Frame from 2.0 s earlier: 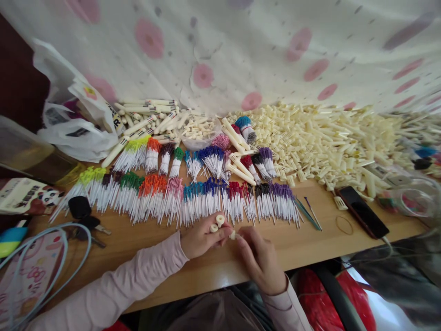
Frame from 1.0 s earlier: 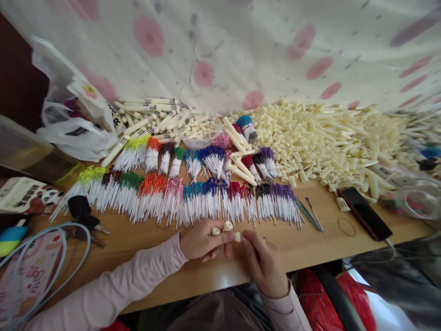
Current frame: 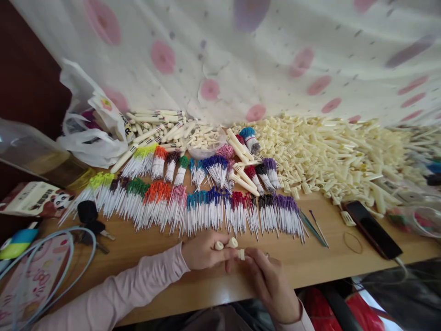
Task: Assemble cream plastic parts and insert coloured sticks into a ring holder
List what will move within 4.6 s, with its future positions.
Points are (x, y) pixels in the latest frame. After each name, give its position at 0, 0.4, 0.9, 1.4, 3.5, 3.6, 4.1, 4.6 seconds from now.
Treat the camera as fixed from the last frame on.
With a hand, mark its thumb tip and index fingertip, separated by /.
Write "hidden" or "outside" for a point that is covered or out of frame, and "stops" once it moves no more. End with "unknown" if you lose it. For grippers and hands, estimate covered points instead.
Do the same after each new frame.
cream plastic ring holder with stem: (233, 243) (232, 246) (232, 248) (231, 253) (223, 228) (222, 229) (222, 228) (229, 234)
cream plastic ring holder with stem: (219, 246) (217, 247) (217, 252) (219, 256) (211, 236) (211, 237) (211, 236) (217, 238)
left hand: (242, 253)/(233, 269) (243, 260)/(223, 266) (231, 253)/(224, 260) (225, 254)/(230, 258) (229, 231)/(227, 242) (229, 231)/(228, 242) (228, 231)/(229, 240) (230, 238)/(229, 237)
right hand: (248, 258)/(241, 261) (243, 256)/(244, 275) (241, 249)/(240, 268) (241, 245)/(239, 262) (262, 222)/(250, 228) (257, 217)/(251, 215) (264, 221)/(252, 222) (250, 231)/(245, 233)

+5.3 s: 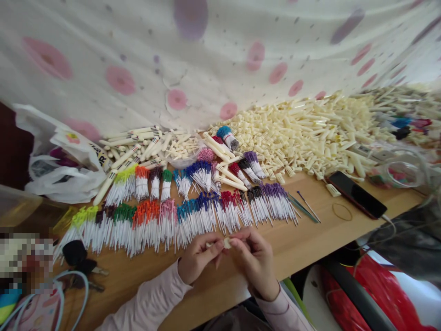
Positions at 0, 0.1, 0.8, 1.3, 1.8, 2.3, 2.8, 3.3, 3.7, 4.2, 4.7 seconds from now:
cream plastic ring holder with stem: (227, 243) (229, 242) (227, 240) (233, 238) (229, 248) (232, 252) (223, 238) (222, 238) (222, 236) (231, 249) (226, 249)
cream plastic ring holder with stem: (209, 246) (211, 245) (206, 247) (211, 250) (207, 249) (204, 242) (198, 236) (199, 239) (199, 237) hidden hidden
left hand: (226, 242)/(227, 257) (226, 241)/(227, 254) (225, 242)/(225, 245) (225, 242)/(231, 240) (236, 253)/(234, 247) (227, 239)/(231, 244) (220, 228)/(223, 232) (220, 229)/(223, 235) (219, 228)/(221, 236) (229, 248)/(226, 259) (223, 243)/(223, 259)
right hand: (231, 238)/(232, 243) (233, 235)/(233, 241) (232, 233)/(240, 251) (228, 240)/(225, 234) (230, 248)/(232, 248) (232, 241)/(225, 264) (229, 241)/(223, 252) (223, 243)/(223, 251) (224, 238)/(225, 252) (233, 254)/(234, 260) (229, 253)/(231, 268)

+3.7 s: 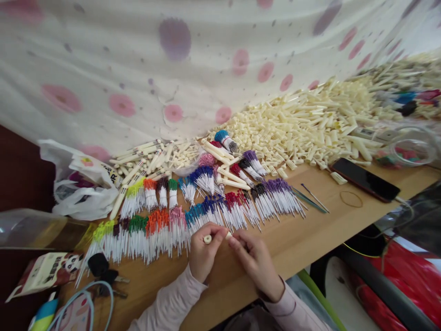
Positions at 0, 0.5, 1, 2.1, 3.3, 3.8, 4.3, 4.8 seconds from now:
cream plastic ring holder with stem: (229, 235) (239, 248) (234, 248) (235, 241) (235, 242) (232, 243) (162, 162) hidden
cream plastic ring holder with stem: (207, 239) hidden hidden (212, 241) (213, 245) (212, 247) (157, 171) (231, 252)
left hand: (225, 228)/(228, 236) (236, 246)/(236, 258) (231, 242)/(233, 258) (232, 235)/(234, 237) (232, 236)/(234, 242) (233, 243)/(236, 237) (177, 157)/(167, 150) (244, 245)/(243, 241)
right hand: (230, 237)/(233, 251) (242, 252)/(244, 258) (237, 251)/(242, 266) (236, 247)/(236, 252) (235, 245)/(243, 260) (241, 241)/(234, 252) (245, 239)/(240, 250) (244, 236)/(238, 225)

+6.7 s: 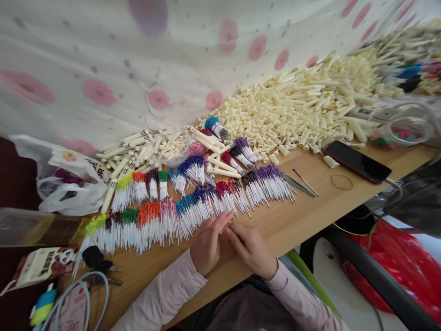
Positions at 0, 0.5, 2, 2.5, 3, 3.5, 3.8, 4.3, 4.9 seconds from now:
cream plastic ring holder with stem: hidden hidden (222, 228) (225, 235) (228, 238) (227, 243) (227, 241) stops
left hand: (222, 232)/(227, 212) (222, 231)/(224, 210) (220, 231)/(224, 226) (222, 234)/(222, 241) (226, 240)/(228, 243) (228, 245)/(223, 261) (227, 243)/(216, 265) (225, 242)/(219, 261) (223, 242)/(224, 250)
right hand: (227, 231)/(229, 241) (224, 233)/(226, 235) (229, 231)/(228, 236) (229, 230)/(238, 245) (231, 232)/(240, 248) (227, 236)/(236, 251) (226, 235)/(236, 249) stops

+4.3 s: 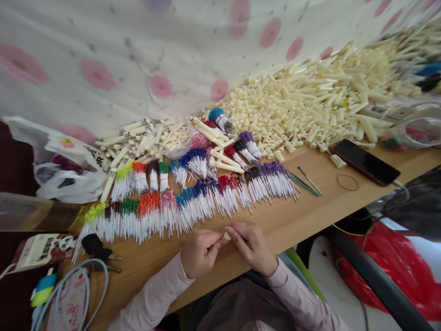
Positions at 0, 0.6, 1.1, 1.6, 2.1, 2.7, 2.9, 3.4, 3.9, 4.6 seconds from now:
cream plastic ring holder with stem: (227, 235) (227, 234) (150, 123) hidden hidden hidden hidden hidden hidden hidden
cream plastic ring holder with stem: hidden hidden hidden hidden hidden hidden hidden (286, 116) (238, 193) (215, 223)
cream plastic ring holder with stem: hidden hidden hidden hidden (285, 123) hidden hidden hidden (223, 212) (198, 242)
left hand: (226, 237)/(219, 254) (224, 236)/(224, 244) (162, 121)/(153, 113) (292, 146)/(290, 143) (285, 129)/(289, 129) (301, 135)/(294, 131) (302, 134)/(295, 129) (294, 118)/(294, 119) (236, 196)/(235, 201) (210, 234)/(219, 235)
right hand: (227, 229)/(238, 244) (228, 226)/(238, 241) (287, 205)/(287, 212) (328, 199)/(318, 205) (326, 200)/(316, 206) (328, 202)/(318, 208) (328, 201)/(318, 208) (330, 202)/(317, 204) (321, 191)/(315, 185) (270, 171)/(264, 163)

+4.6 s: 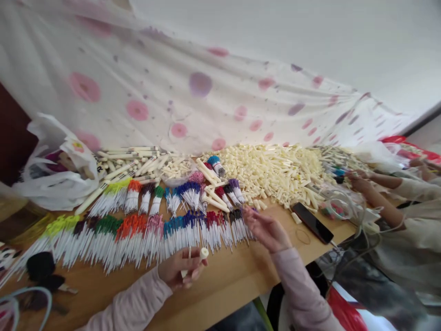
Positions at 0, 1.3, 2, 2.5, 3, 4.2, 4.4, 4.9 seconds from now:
cream plastic ring holder with stem: (204, 253) (200, 255) (200, 255) (204, 267) (206, 265) (207, 266) (208, 266) (209, 277)
cream plastic ring holder with stem: (185, 271) (178, 272) (178, 271) (178, 280) (186, 269) (188, 286) (189, 265) (188, 277)
left hand: (201, 262)/(204, 268) (195, 260)/(198, 268) (196, 259)/(200, 267) (201, 272)/(197, 274) (204, 268)/(204, 274) (201, 268)/(206, 264) (205, 261)/(206, 272) (211, 277)/(203, 297)
right hand: (252, 214)/(248, 207) (222, 251)/(208, 248) (221, 247)/(217, 257) (210, 260)/(207, 267) (206, 261)/(206, 264) (212, 261)/(218, 282) (214, 267)/(213, 281) (212, 275)/(220, 291)

